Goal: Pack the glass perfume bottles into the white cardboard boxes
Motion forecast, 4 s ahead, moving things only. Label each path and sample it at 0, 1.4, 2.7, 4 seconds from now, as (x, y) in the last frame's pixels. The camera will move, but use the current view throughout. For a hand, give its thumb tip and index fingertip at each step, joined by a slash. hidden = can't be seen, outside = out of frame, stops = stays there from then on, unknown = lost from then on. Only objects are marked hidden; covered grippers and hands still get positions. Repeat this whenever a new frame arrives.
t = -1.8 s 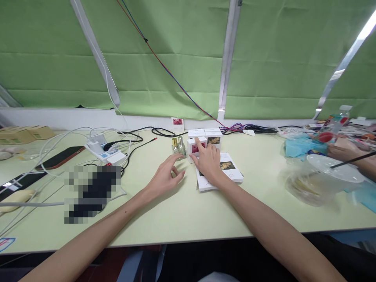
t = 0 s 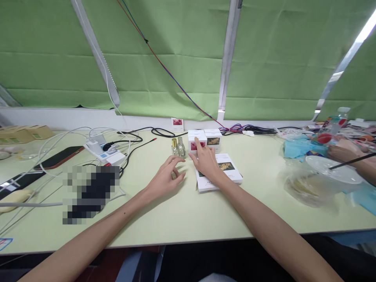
left hand: (184, 172)/(187, 164) (185, 173)/(187, 166) (185, 174)/(186, 170) (195, 197)/(191, 180)
right hand: (191, 153)/(195, 138) (188, 155)/(195, 137) (195, 157)/(195, 155) (198, 151)/(199, 155)

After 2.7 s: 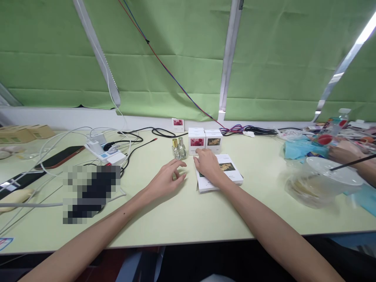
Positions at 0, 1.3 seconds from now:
left hand: (185, 174)/(187, 170) (196, 198)/(192, 181)

